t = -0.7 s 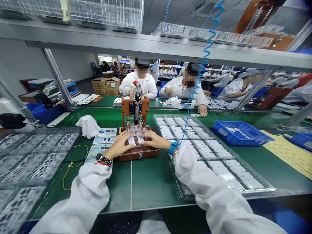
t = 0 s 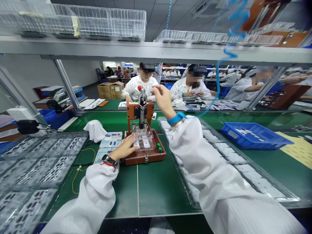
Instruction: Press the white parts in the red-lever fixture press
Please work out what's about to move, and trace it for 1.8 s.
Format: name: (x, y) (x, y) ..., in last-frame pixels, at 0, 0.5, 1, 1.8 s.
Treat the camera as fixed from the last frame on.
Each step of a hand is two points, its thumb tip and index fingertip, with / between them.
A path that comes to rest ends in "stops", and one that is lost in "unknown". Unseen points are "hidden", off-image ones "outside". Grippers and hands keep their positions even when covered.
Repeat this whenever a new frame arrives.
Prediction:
red-handled press lever: (141, 89) (147, 91) (143, 114) (146, 116)
left hand: (139, 146)/(141, 138) (115, 135)/(116, 132) (115, 163)/(118, 143) (110, 166)/(112, 143)
right hand: (152, 87)/(151, 90) (140, 94)/(135, 89) (149, 125)/(136, 116) (163, 145)/(159, 142)

